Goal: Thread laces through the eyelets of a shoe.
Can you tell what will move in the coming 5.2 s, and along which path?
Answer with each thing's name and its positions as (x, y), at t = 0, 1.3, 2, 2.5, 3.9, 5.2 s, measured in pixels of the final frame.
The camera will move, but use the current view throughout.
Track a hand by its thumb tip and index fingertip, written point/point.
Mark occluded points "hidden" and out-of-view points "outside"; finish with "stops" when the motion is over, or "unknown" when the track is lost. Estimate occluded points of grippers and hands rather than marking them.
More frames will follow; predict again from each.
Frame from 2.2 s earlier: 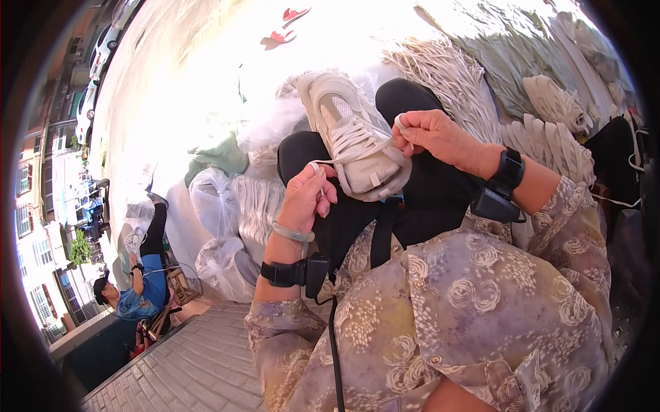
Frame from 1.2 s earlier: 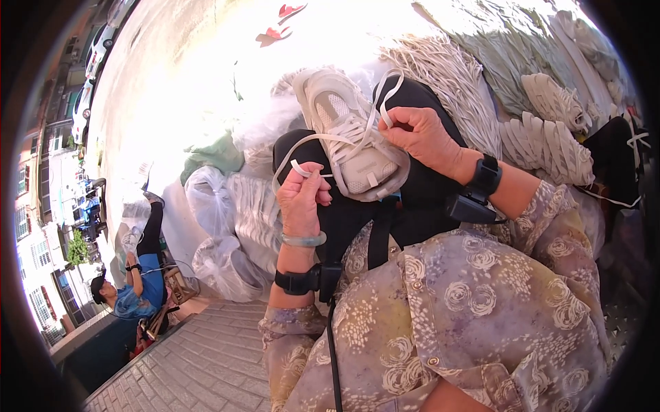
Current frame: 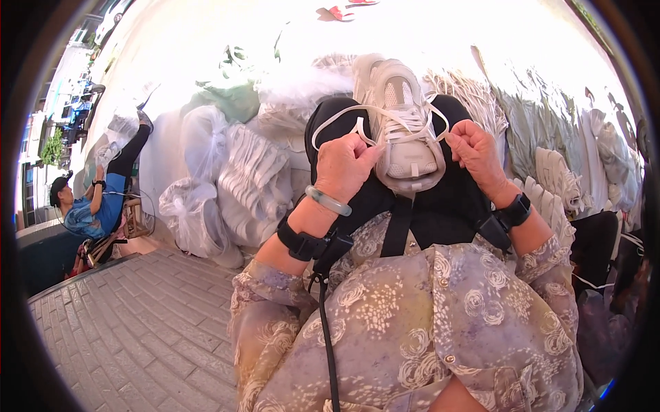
white laced sneaker upper: (402, 129) (401, 121) (400, 129) (404, 130) (403, 107) (401, 128)
white shoelace: (403, 122) (399, 119) (403, 126) (406, 128) (423, 120) (401, 134)
left hand: (379, 154)/(370, 151) (377, 153)/(376, 141) (373, 127)/(361, 114) (371, 130)/(377, 129) (418, 147)/(417, 143) (352, 166)/(350, 156)
right hand: (445, 136)/(449, 141) (404, 164)/(403, 161) (485, 185)/(488, 176) (449, 182)/(447, 168) (432, 153)/(426, 144) (439, 138)/(440, 135)

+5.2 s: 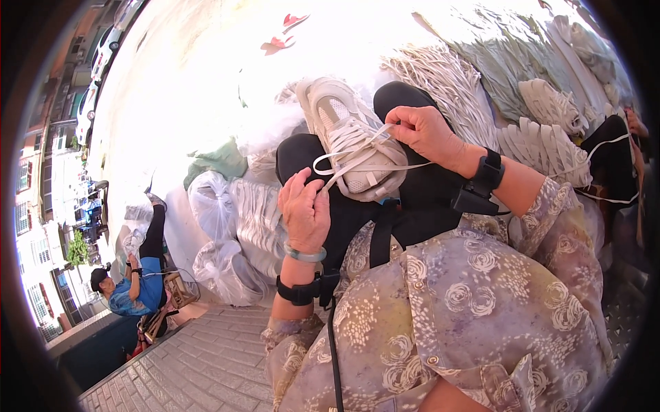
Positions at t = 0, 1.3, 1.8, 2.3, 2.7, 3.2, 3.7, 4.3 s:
left hand: (324, 192)/(320, 183) (297, 210)/(298, 208) (275, 226)/(274, 223) (338, 215)/(347, 231) (378, 177)/(373, 153) (376, 174)/(374, 150) (377, 174)/(373, 144) (346, 173)/(355, 169)
right hand: (392, 132)/(394, 127) (412, 164)/(410, 152) (466, 121)/(468, 116) (418, 158)/(426, 171) (391, 130)/(384, 132) (391, 130)/(393, 133) (391, 132)/(394, 136) (380, 144)/(390, 133)

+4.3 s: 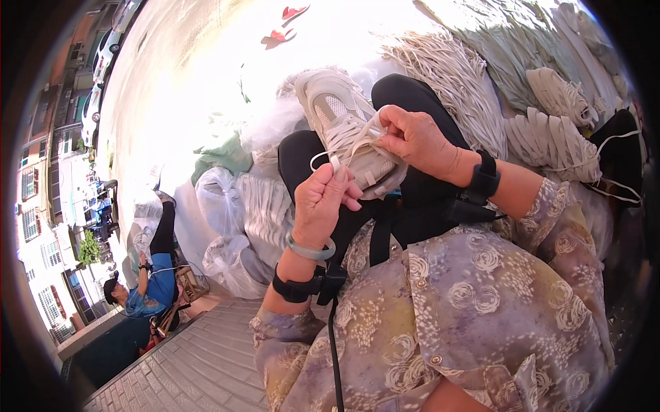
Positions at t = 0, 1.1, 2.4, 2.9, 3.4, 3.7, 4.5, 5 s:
white laced sneaker upper: (351, 134) (345, 129) (349, 131) (357, 138) (347, 120) (346, 111) (356, 137) (358, 138)
white shoelace: (353, 138) (352, 130) (356, 128) (360, 136) (370, 129) (372, 126) (360, 146) (363, 143)
left hand: (343, 174)/(353, 169) (332, 157)/(331, 159) (336, 152)/(333, 154) (331, 169)/(339, 171) (377, 160)/(371, 153) (378, 149)/(373, 145) (329, 209)/(323, 205) (330, 171)/(329, 166)
right hand: (378, 142)/(388, 130) (363, 171)/(366, 178) (358, 163)/(360, 160) (451, 160)/(455, 164) (399, 156)/(403, 149) (395, 156)/(404, 151) (391, 135)/(399, 144) (400, 121)/(394, 122)

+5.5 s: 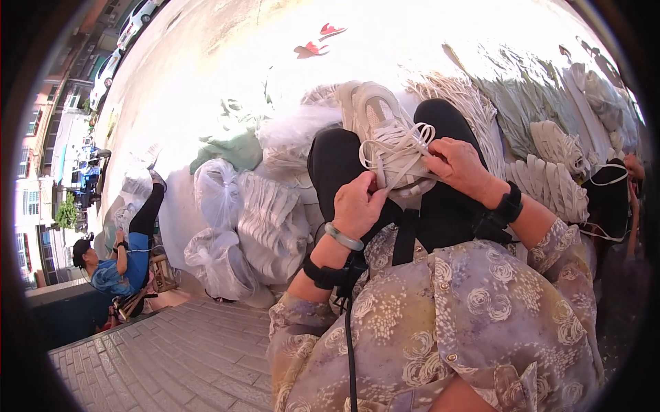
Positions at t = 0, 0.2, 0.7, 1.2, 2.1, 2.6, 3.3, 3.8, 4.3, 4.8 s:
white laced sneaker upper: (393, 142) (401, 139) (401, 140) (430, 107) (398, 144) (384, 147) (415, 132) (410, 140) (404, 135) (427, 138)
white shoelace: (397, 147) (410, 141) (410, 148) (455, 88) (404, 140) (390, 147) (435, 121) (419, 138) (421, 123) (436, 118)
stack of white sneaker uppers: (349, 107) (349, 107) (349, 115) (376, 140) (352, 121) (346, 108) (360, 130) (365, 132) (369, 131) (373, 130)
left hand: (383, 190)/(378, 184) (395, 183)/(391, 173) (389, 189)/(383, 174) (379, 182)/(370, 165) (372, 194)/(365, 166) (372, 199)/(369, 172) (370, 186)/(365, 163) (405, 193)/(380, 160) (366, 161)/(359, 147) (382, 191)/(368, 162)
right hand: (428, 163)/(434, 161) (443, 146)/(448, 151) (441, 148)/(445, 150) (456, 111)/(450, 120) (437, 167)/(431, 140) (423, 167)/(418, 146) (451, 145)/(443, 126) (431, 158)/(425, 130) (440, 142)/(432, 122) (458, 143)/(452, 126)

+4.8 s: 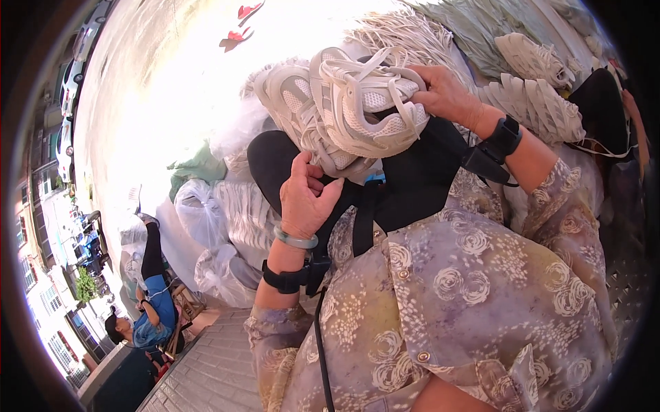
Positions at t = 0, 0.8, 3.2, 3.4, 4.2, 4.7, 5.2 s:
white laced sneaker upper: (366, 103) (379, 115) (411, 82) (486, 98) (516, 125) (521, 190) (500, 164)
white shoelace: (369, 77) (426, 99) (428, 77) (512, 102) (542, 135) (540, 198) (516, 166)
stack of white sneaker uppers: (301, 118) (296, 118) (437, 87) stops
left hand: (334, 180)/(310, 153) (324, 158)/(314, 135) (372, 109)/(344, 82) (455, 123)/(415, 79) (493, 134)/(463, 76) (390, 130)/(390, 112) (366, 127)/(368, 111)
right hand: (405, 98)/(393, 78) (432, 105)/(413, 96) (442, 115)/(413, 77) (491, 134)/(468, 95) (498, 170)/(494, 128) (503, 212)/(505, 197) (484, 177)/(491, 172)

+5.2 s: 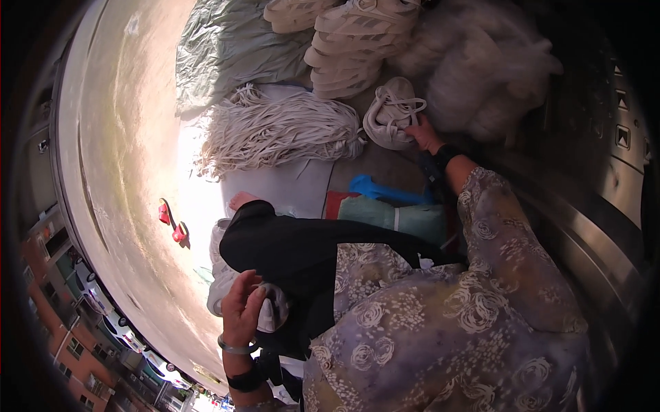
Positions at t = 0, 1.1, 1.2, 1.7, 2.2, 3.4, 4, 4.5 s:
white shoelace: (398, 106) (382, 122) (382, 122) (382, 122) (382, 122) hidden hidden hidden
stack of white sneaker uppers: (223, 280) (223, 280) (223, 280) (223, 280) (223, 280) (249, 326) (218, 347) (201, 298)
left hand: (260, 291)/(254, 274) (254, 307)/(245, 290) (255, 313)/(246, 297) (250, 318)/(246, 310) (262, 325)/(254, 318) (310, 291)/(269, 300) (285, 317)/(260, 323) (310, 337)/(277, 336)
right hand: (399, 131)/(403, 112) (434, 137)/(437, 130) (435, 135)/(436, 127) (446, 132)/(447, 130) (477, 148)/(479, 141) (249, 257)/(247, 252) (263, 157)/(267, 158) (328, 104)/(326, 105)

